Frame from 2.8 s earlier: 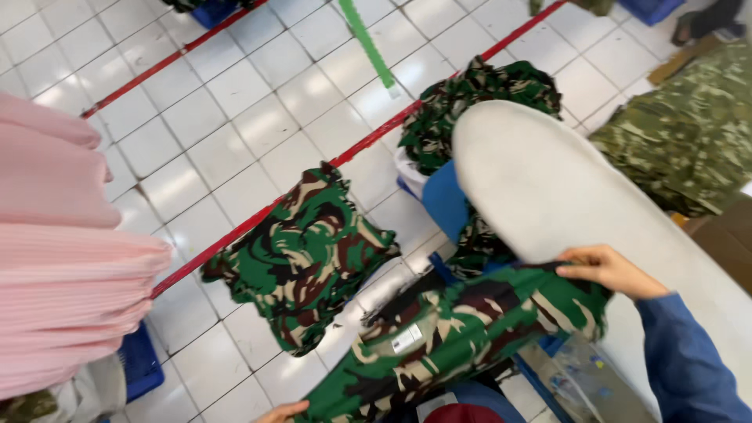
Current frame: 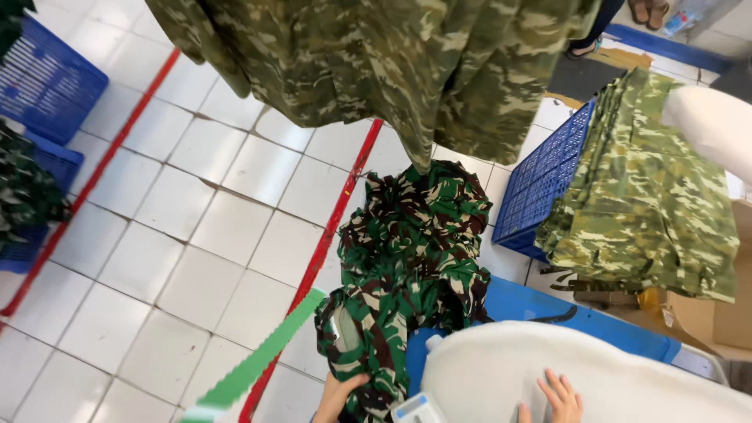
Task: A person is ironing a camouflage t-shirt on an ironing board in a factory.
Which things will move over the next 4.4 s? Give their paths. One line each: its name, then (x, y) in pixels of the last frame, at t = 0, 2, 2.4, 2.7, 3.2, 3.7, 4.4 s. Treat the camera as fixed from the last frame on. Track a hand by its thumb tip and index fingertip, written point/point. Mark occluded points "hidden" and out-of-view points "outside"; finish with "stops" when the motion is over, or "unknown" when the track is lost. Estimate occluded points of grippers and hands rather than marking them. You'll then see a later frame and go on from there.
bundle of camouflage shirts: (367, 341) hidden (566, 371) (559, 391) outside outside hidden
bundle of camouflage shirts: hidden (401, 275) (393, 280) (393, 287) (430, 358) (578, 317) outside
left hand: (369, 378)/(356, 357) (401, 292)/(385, 273) (395, 307)/(391, 289) (399, 324)/(392, 300) (426, 347)/(423, 337) outside outside

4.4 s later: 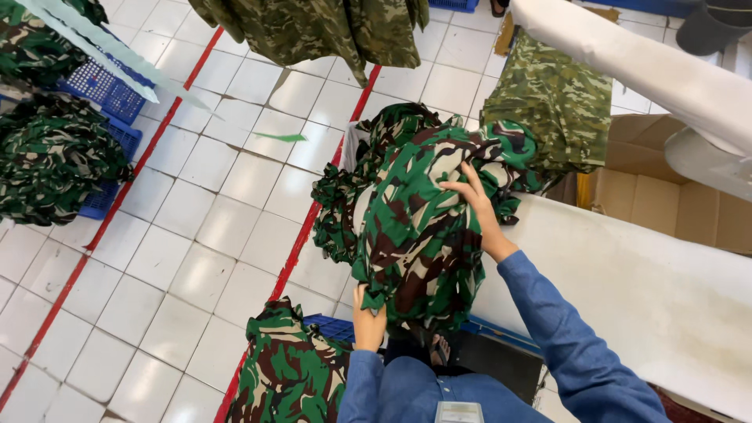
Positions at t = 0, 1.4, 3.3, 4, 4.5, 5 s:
bundle of camouflage shirts: (425, 223) (476, 211) stops
camouflage t-shirt with white neck label: hidden (644, 323) (624, 319) (699, 235) (744, 186) (650, 277)
left hand: (383, 302)/(378, 289) (497, 263)/(498, 259) (448, 386)/(425, 328) unknown
right hand: (442, 231)/(439, 195) outside unknown

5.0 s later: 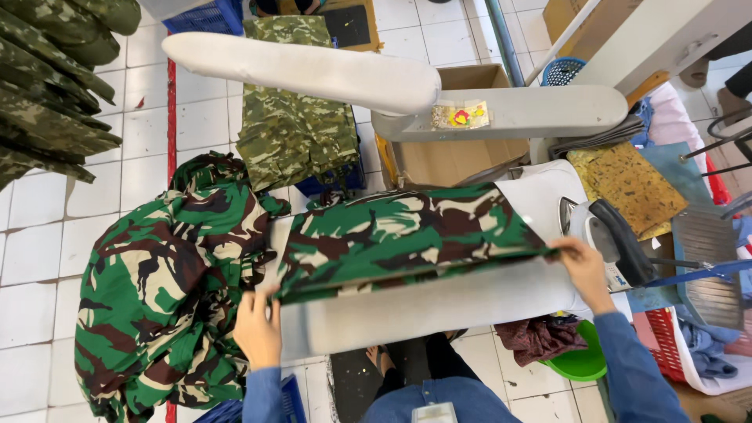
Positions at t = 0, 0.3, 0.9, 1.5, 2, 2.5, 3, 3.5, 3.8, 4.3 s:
camouflage t-shirt with white neck label: (405, 241) (413, 289) (399, 246) (401, 272) (409, 261) (405, 253) (398, 248) stops
steam iron with black handle: (605, 241) (605, 241) (605, 241) (605, 241) (605, 241) (605, 241) (569, 281) (508, 258) (502, 256) (348, 258)
left hand: (274, 306)/(274, 298) (308, 402)/(313, 394) (308, 271)/(291, 260) (272, 330)/(255, 309) (476, 279)/(488, 263) (506, 300)/(502, 272) (482, 259)/(499, 243) (491, 210)/(507, 196) (361, 291)/(367, 271) (323, 314)/(312, 310)
right hand: (552, 259)/(548, 252) (553, 363)/(542, 353) (502, 222)/(522, 202) (528, 301)/(548, 295) (504, 313)/(520, 308) (558, 278)/(568, 265) (533, 273)/(540, 265) (492, 243)/(503, 239) (489, 266)/(490, 255) (330, 286)/(333, 273)

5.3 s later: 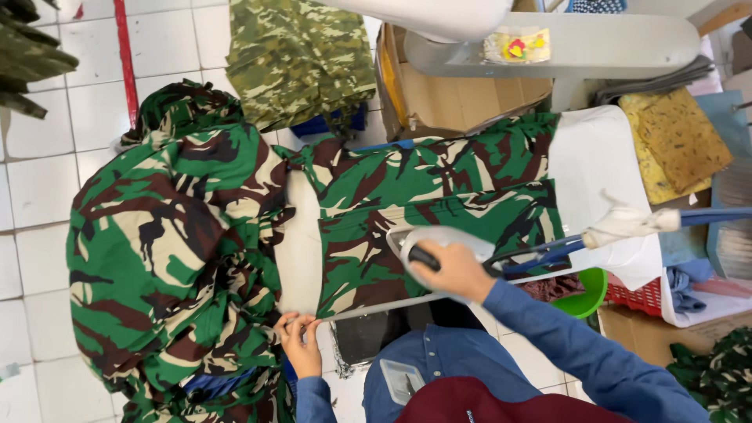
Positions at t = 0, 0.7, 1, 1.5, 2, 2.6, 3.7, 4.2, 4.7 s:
camouflage t-shirt with white neck label: (435, 217) (422, 222) (410, 223) (417, 230) (430, 212) (417, 216) (418, 284) (433, 260) (429, 256)
steam iron with black handle: (437, 256) (524, 276) (614, 225) (623, 223) (399, 299) (611, 222) (639, 207) stops
left hand: (319, 325)/(317, 327) (401, 232)/(389, 213) (403, 284)/(394, 276) (367, 334)/(347, 327) (317, 310)/(311, 313) (318, 280)/(310, 282) (325, 352)/(320, 350) (456, 216)/(439, 213) (454, 200)/(444, 186)
right hand: (416, 272)/(418, 255) (498, 283)/(501, 272) (602, 205)/(609, 196) (604, 216)/(602, 204) (364, 341)/(360, 316) (588, 217)/(591, 206) (540, 335)/(540, 322) (492, 217)/(498, 211) (492, 212)/(496, 198)

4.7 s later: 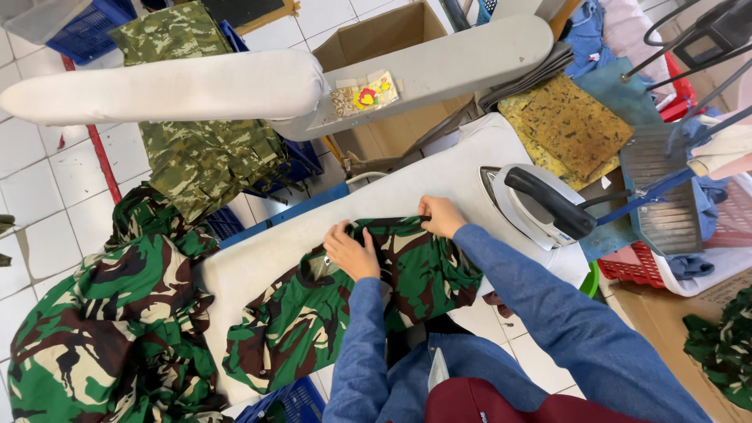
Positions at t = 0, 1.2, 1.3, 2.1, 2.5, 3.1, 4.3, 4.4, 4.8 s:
camouflage t-shirt with white neck label: (364, 294) (363, 292) (363, 292) (362, 288) (358, 286) (333, 298) (301, 313) (301, 313) (328, 305)
steam iron with black handle: (535, 204) (529, 225) (521, 251) (424, 206) (418, 268) (377, 245) (270, 297) (250, 309) (299, 297)
left hand: (371, 235)/(354, 227) (423, 264)/(432, 249) (416, 240)/(421, 223) (356, 242)/(347, 238) (359, 234)/(337, 218) (306, 269)/(296, 267) (243, 330)/(217, 320) (240, 356)/(220, 348) (253, 303)/(238, 313)
right hand: (417, 234)/(418, 220) (499, 219)/(499, 204) (499, 240)/(499, 224) (417, 178)/(416, 181) (390, 271)/(392, 267) (354, 237)/(358, 240) (263, 326)/(268, 323) (243, 335)/(248, 331) (273, 290)/(280, 283)

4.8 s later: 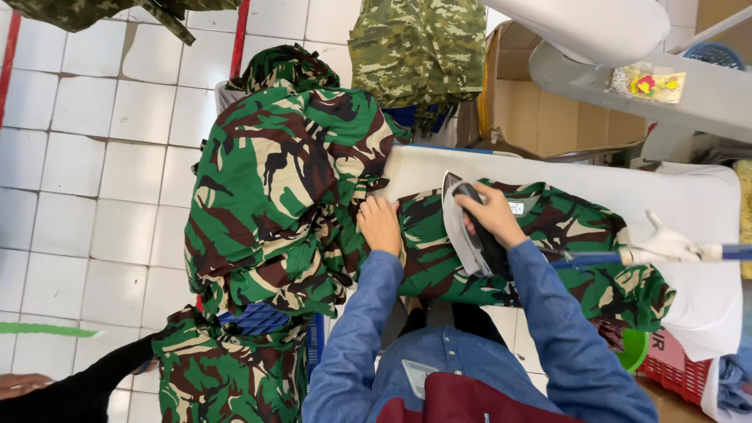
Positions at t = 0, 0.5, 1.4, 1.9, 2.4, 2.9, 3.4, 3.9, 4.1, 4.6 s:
camouflage t-shirt with white neck label: (523, 249) (517, 248) (532, 253) (529, 257) (532, 258) (538, 253) (516, 259) (500, 265) stops
steam iron with black handle: (472, 227) (437, 264) (552, 358) (547, 365) (480, 345) (488, 318) (633, 363) (700, 276) stops
left hand: (405, 208)/(384, 209) (382, 242)/(363, 232) (477, 280)/(462, 265) (477, 308)/(500, 309) (495, 254)/(488, 246) (496, 237)/(487, 234) (581, 233)/(576, 219) (535, 260)/(534, 243) (593, 257)/(583, 248) (615, 251)/(602, 239)
right hand: (455, 207)/(458, 205) (411, 270)/(408, 264) (573, 355)/(565, 342) (549, 364)/(544, 349) (462, 339)/(471, 335) (459, 323)/(462, 311) (643, 344)/(641, 337) (699, 256)/(712, 242) (594, 309)/(607, 302) (665, 296)/(691, 286)

